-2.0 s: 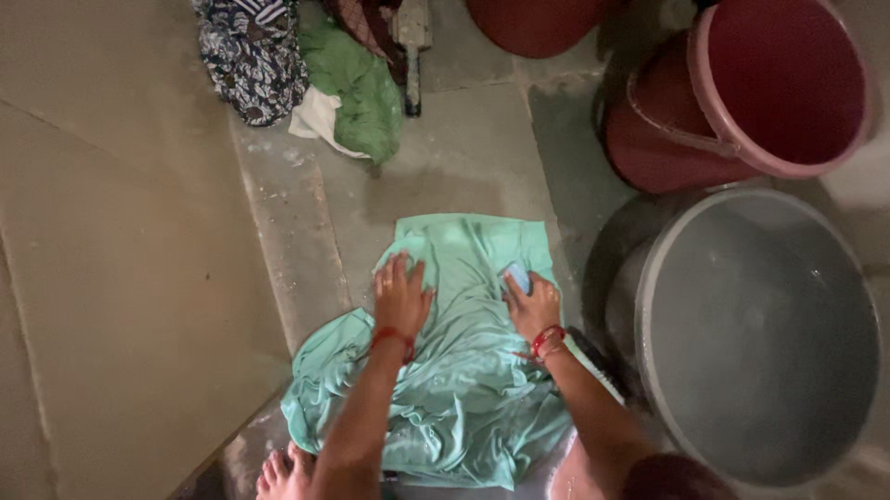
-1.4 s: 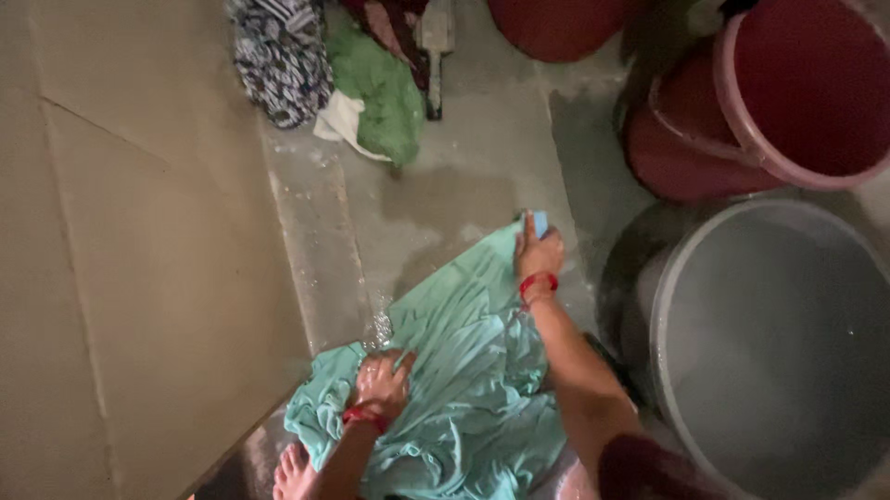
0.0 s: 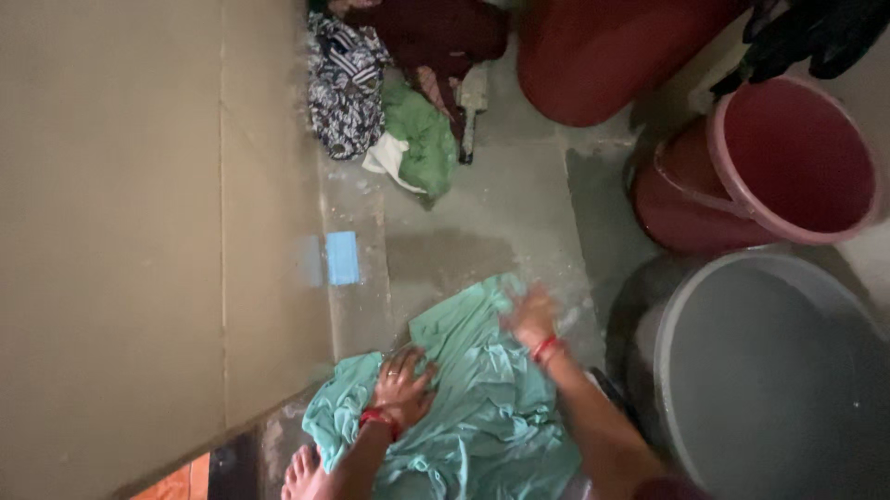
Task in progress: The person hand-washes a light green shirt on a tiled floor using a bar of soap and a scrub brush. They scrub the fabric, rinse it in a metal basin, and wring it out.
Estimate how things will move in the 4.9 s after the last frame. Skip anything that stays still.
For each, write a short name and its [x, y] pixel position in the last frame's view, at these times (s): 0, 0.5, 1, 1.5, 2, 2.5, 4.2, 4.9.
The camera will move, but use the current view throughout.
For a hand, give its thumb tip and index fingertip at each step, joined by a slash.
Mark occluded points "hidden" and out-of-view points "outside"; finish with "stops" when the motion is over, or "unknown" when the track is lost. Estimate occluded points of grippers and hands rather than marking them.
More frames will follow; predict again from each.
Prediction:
light green shirt: [466, 389] [484, 362] [473, 306] [486, 308] [486, 301] [506, 258] [490, 280] [491, 291]
black scrub brush: [604, 385] [604, 385] [604, 385] [609, 407] [593, 367] [599, 269] [427, 372] [558, 355]
left hand: [435, 389]/[440, 360] [460, 250]/[461, 241] [472, 416]/[469, 369] [491, 383]/[477, 340] [491, 369]/[475, 331] [521, 310]/[499, 275] [417, 425]/[412, 422] [504, 358]/[499, 320]
right hand: [498, 322]/[506, 289] [530, 291]/[531, 272] [500, 352]/[511, 319] [591, 407]/[617, 380] [579, 377]/[577, 354] [558, 283]/[556, 254] [445, 371]/[443, 355] [535, 365]/[549, 334]

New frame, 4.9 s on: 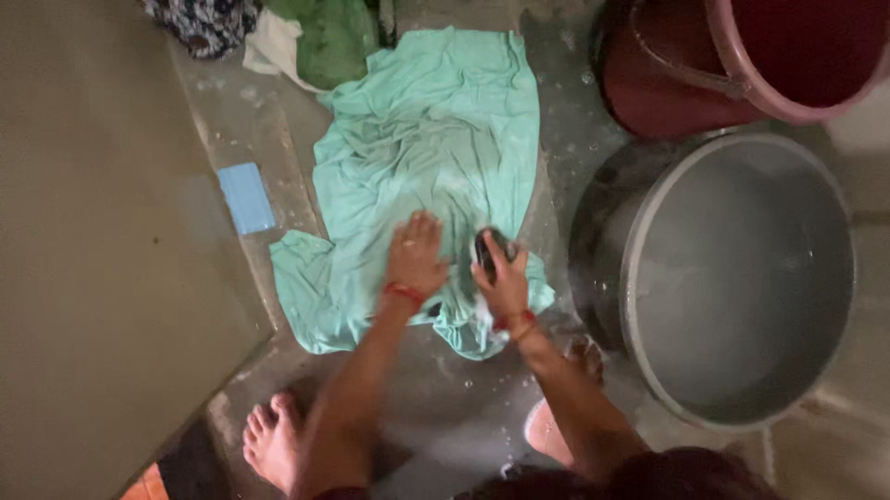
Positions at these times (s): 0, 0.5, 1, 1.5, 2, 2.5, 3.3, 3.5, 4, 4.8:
light green shirt: [424, 187] [394, 195] [418, 201] [396, 207] [394, 211] [462, 194] [523, 185] [531, 202] [520, 200] [518, 216]
black scrub brush: [492, 257] [458, 245] [405, 268] [514, 261] [549, 196] [505, 175] [499, 218] [517, 250] [474, 234] [408, 296]
left hand: [444, 261]/[436, 220] [419, 322]/[425, 302] [398, 333]/[406, 315] [390, 344]/[399, 320] [387, 340]/[396, 312] [476, 298]/[473, 274] [470, 239]/[468, 235] [466, 218]/[479, 204] [416, 298]/[415, 263] [384, 315]/[387, 298]
right hand: [477, 266]/[491, 232] [437, 265]/[444, 232] [432, 220]/[431, 202] [496, 262]/[504, 254] [530, 190]/[542, 173] [495, 166]/[503, 161] [489, 229]/[497, 199] [497, 262]/[505, 235] [455, 246]/[464, 218] [428, 272]/[428, 248]

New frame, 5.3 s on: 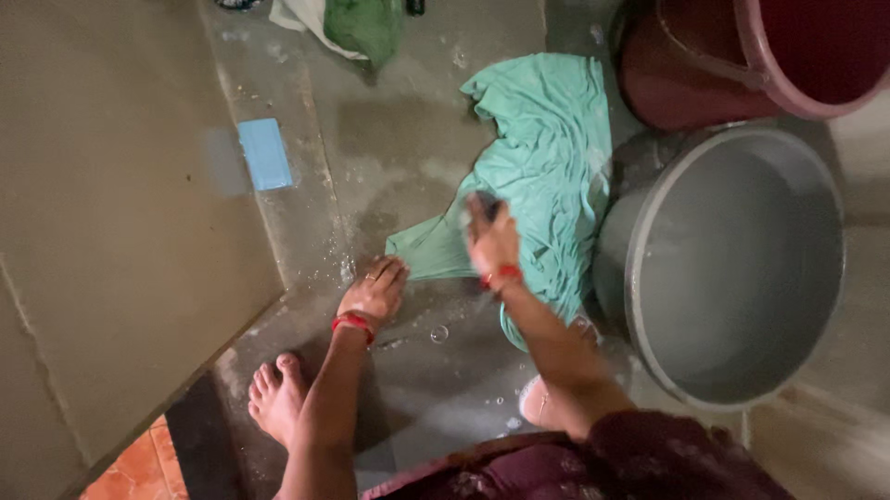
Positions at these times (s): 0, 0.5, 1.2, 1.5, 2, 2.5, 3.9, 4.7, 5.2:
light green shirt: [535, 187] [543, 172] [523, 191] [519, 192] [510, 193] [514, 188] [438, 296] [428, 289] [433, 303]
black scrub brush: [484, 215] [523, 184] [482, 230] [398, 252] [464, 155] [528, 188] [518, 170] [495, 150] [393, 70]
left hand: [401, 297]/[408, 271] [409, 282]/[411, 267] [392, 239]/[395, 227] [400, 314]/[403, 289] [399, 320]/[399, 301] [470, 241]/[466, 229] [364, 291]/[377, 273] [359, 288]/[366, 272] [400, 326]/[398, 278]
right hand: [456, 234]/[469, 209] [506, 197]/[511, 167] [473, 233]/[488, 203] [414, 240]/[398, 224] [456, 187]/[451, 157] [506, 211]/[514, 186] [489, 169]/[493, 155] [469, 168]/[470, 146] [453, 273]/[457, 223]

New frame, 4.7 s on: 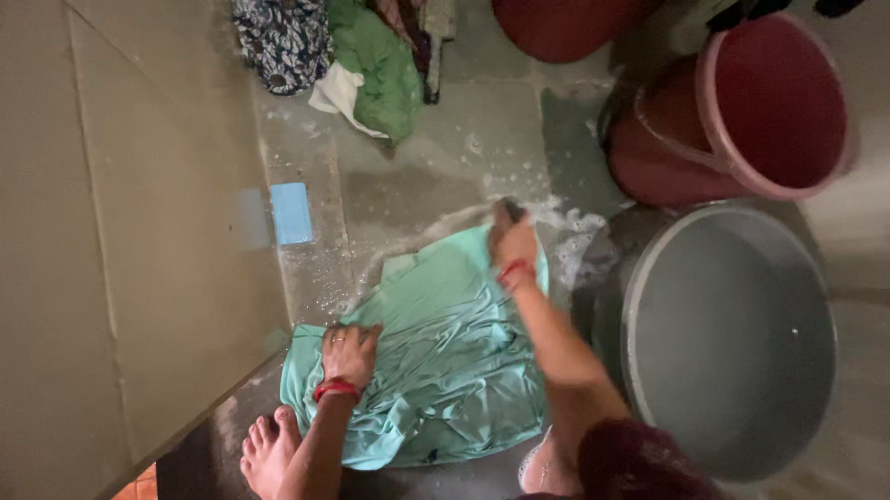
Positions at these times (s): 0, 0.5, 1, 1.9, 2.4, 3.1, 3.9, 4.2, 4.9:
light green shirt: [438, 347] [442, 361] [474, 271] [455, 248] [432, 276] [492, 256] [463, 296] stops
black scrub brush: [509, 222] [418, 148] stops
wooden washing paddle: [438, 22] [438, 22] [438, 22] [469, 17] [534, 184] [676, 194] [745, 173] [543, 301] [590, 252]
left hand: [371, 341]/[380, 326] [408, 382]/[410, 334] [468, 279]/[471, 239] [453, 297]/[453, 290] [487, 298]/[477, 248] [506, 273]/[536, 242] [409, 294]/[403, 278] [422, 296]/[411, 273] [400, 252]/[396, 235]
right hand: [483, 235]/[486, 216] [463, 333]/[469, 286] [482, 249]/[489, 219] [476, 103]/[494, 96] [533, 289]/[550, 276] [570, 286]/[580, 268] [569, 266]/[579, 262] [516, 313]/[531, 308] [513, 305]/[517, 299]

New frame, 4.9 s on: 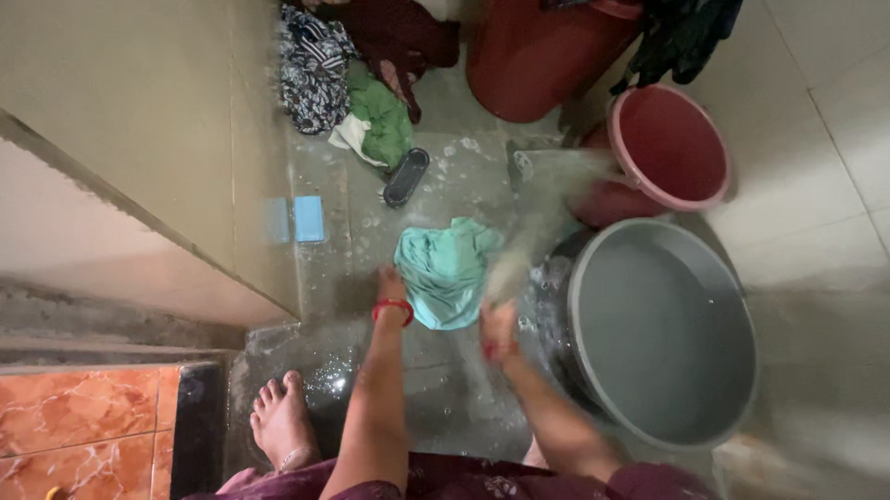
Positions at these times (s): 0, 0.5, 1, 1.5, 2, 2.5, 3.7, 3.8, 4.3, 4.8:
light green shirt: [445, 272] [445, 272] [445, 272] [445, 272] [445, 272] [445, 272] [445, 272] [445, 272] [449, 295] [515, 319]
wooden washing paddle: [535, 229] [640, 149] [428, 297] [627, 254] [541, 162] [473, 311] [467, 250] [492, 227] [501, 197] [501, 197]
left hand: [398, 260]/[395, 249] [400, 275]/[402, 277] [392, 293]/[395, 290] [390, 303]/[390, 300] [402, 302]/[402, 304] [408, 293]/[405, 292] [427, 336]/[393, 288] [422, 344]/[394, 287] [414, 346]/[396, 292] [486, 311]/[478, 287]
right hand: [491, 304]/[495, 301] [547, 234]/[558, 226] [455, 366]/[460, 365] [517, 271]/[524, 266] [523, 287]/[536, 283] [483, 369]/[488, 364] [451, 317]/[453, 314] [453, 268]/[452, 274] [430, 334]/[438, 281] [494, 317]/[504, 287]

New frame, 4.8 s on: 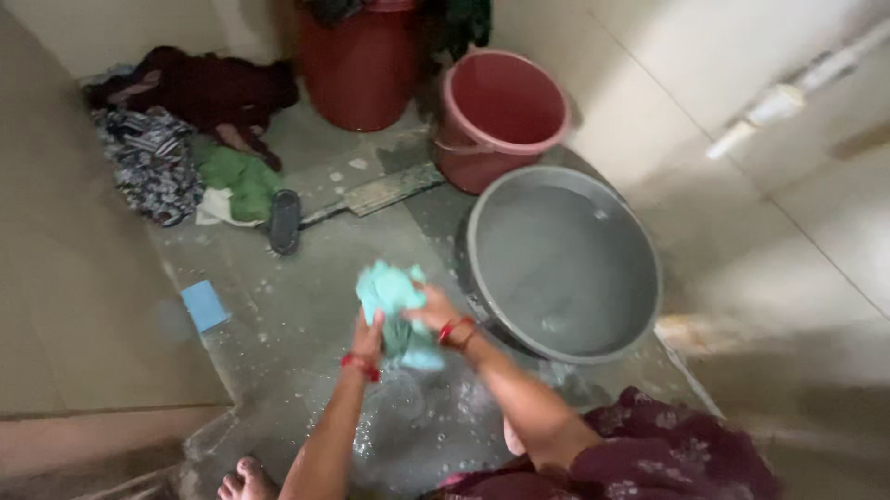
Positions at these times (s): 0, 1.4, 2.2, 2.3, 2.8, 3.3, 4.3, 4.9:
light green shirt: [396, 314] [565, 246] [595, 268] [602, 256] [571, 259] [541, 247] [568, 296] [590, 294]
left hand: [390, 313]/[382, 293] [529, 302]/[523, 291] [493, 178]/[494, 175] [496, 167]/[495, 161] [510, 268]/[515, 261] [495, 318]/[496, 312] [503, 272]/[508, 249] [502, 304]/[499, 305]
right hand: [406, 313]/[408, 282] [549, 318]/[551, 309] [671, 257]/[666, 250] [679, 243]/[674, 241] [543, 315]/[538, 289] [523, 318]/[521, 312] [564, 298]/[557, 280] [532, 352]/[529, 336]

